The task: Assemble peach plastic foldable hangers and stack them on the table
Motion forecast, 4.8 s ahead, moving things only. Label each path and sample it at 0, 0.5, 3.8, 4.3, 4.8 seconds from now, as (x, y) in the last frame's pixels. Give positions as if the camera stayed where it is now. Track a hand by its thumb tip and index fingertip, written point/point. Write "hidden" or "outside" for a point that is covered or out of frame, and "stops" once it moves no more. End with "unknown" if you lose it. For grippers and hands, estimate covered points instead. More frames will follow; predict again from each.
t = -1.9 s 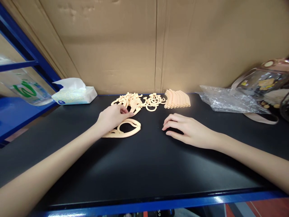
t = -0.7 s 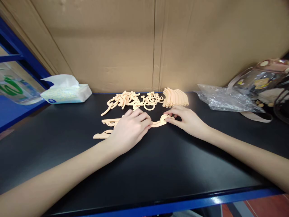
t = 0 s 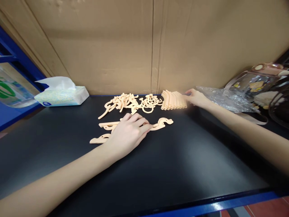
curved peach hanger arm: hidden (185, 98) (164, 136) (164, 136) (168, 140)
curved peach hanger arm: hidden (183, 98) (162, 132) (164, 132) (167, 135)
left hand: (149, 129)/(152, 127) (153, 134)/(155, 124) unknown
right hand: (181, 96)/(185, 94) (184, 97)/(186, 94) (169, 143)/(166, 134) (168, 140)/(166, 132) (160, 102)/(159, 103)

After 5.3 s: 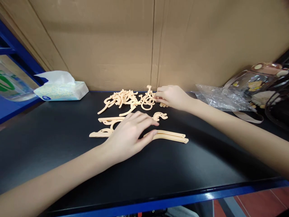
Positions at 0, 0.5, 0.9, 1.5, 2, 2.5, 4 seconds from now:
curved peach hanger arm: (166, 137) (166, 137) (166, 137) (166, 137) (166, 137) (166, 137) (165, 128)
peach hanger hook: (151, 93) (165, 116) (169, 118) (170, 116) (173, 113) (170, 114) (169, 118)
left hand: (157, 130)/(159, 126) (155, 117)/(157, 114) (151, 116)/(156, 112) (160, 127)/(157, 124) (164, 139)/(156, 135) (162, 138)/(154, 135) (161, 117)/(162, 121)
right hand: (157, 99)/(157, 101) (173, 116)/(172, 118) (177, 116)/(172, 117) (169, 123)/(166, 122) (174, 108)/(176, 114) (171, 110)/(174, 117) (169, 114)/(171, 120)

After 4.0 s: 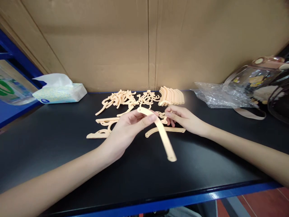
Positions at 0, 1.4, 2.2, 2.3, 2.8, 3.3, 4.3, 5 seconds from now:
peach hanger hook: (166, 118) (167, 116) (167, 112) (167, 112) (168, 110) (166, 109) (168, 114) (168, 110)
left hand: (156, 116)/(157, 120) (157, 129)/(152, 135) (161, 131)/(158, 131) (160, 131)/(158, 132) (160, 131)/(156, 133) (160, 132)/(157, 131) (159, 128)/(157, 126) (159, 130)/(158, 127)
right hand: (165, 113)/(168, 119) (167, 118)/(162, 116) (167, 119)/(165, 123) (167, 119)/(166, 123) (167, 120)/(166, 123) (166, 122)/(166, 124) (167, 116)/(166, 120) (166, 119)/(168, 124)

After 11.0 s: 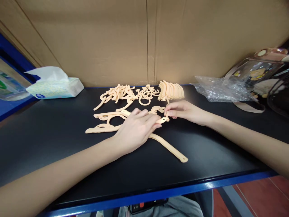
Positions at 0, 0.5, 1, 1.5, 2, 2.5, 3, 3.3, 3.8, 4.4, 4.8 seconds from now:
curved peach hanger arm: (159, 121) (160, 122) (160, 122) (160, 122) (160, 122) (160, 121) (158, 120) (147, 106) (138, 131) (136, 136) (136, 138)
curved peach hanger arm: (165, 143) (165, 143) (165, 143) (165, 143) (165, 143) (165, 143) (165, 143) (165, 143) (161, 121) (162, 122) (165, 120)
peach hanger hook: (168, 104) (167, 102) (167, 101) (167, 101) (167, 101) (167, 100) (167, 100) (158, 82) (150, 99) (152, 102) (154, 106)
left hand: (160, 123)/(157, 123) (160, 125)/(158, 123) (160, 125)/(156, 123) (160, 124)/(157, 122) (160, 124)/(157, 121) (160, 124)/(157, 122) (158, 122)/(155, 121) (147, 111)/(150, 105) (156, 113)/(153, 119) (155, 115)/(159, 117) (156, 117)/(161, 120)
right hand: (165, 114)/(167, 118) (165, 115)/(167, 119) (165, 114)/(167, 117) (164, 114)/(167, 118) (164, 114)/(167, 119) (164, 114)/(166, 117) (163, 113)/(164, 117) (162, 125)/(158, 106) (168, 120)/(167, 123) (162, 124)/(172, 127) (163, 125)/(171, 123)

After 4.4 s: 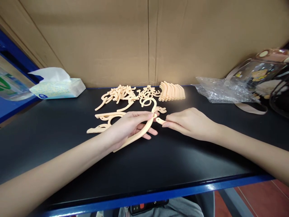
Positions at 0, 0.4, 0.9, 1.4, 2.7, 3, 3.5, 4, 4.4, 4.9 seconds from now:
curved peach hanger arm: (137, 136) (137, 139) (136, 142) (137, 142) (156, 133) (152, 128) (162, 128) (172, 124) (174, 123) (164, 120)
curved peach hanger arm: (163, 122) (165, 121) (165, 124) (170, 127) (175, 117) (168, 106) (170, 98) (169, 104) (167, 104) (176, 100)
peach hanger hook: (153, 102) (155, 107) (155, 106) (157, 106) hidden hidden (169, 105) (171, 109) (173, 107) (177, 103)
left hand: (156, 116)/(159, 118) (157, 118)/(162, 120) (159, 121)/(163, 121) (160, 122)/(165, 126) (164, 137)/(151, 141) (160, 130)/(153, 132) (160, 131)/(158, 126) (158, 126)/(159, 122) (156, 125)/(158, 117) (148, 118)/(152, 116)
right hand: (163, 125)/(172, 128) (164, 125)/(172, 124) (163, 128)/(173, 128) (162, 128)/(178, 131) (166, 114)/(169, 110) (168, 117)/(165, 113) (175, 111)/(173, 112) (179, 107)/(175, 107) (172, 110)/(174, 110) (166, 123)/(169, 123)

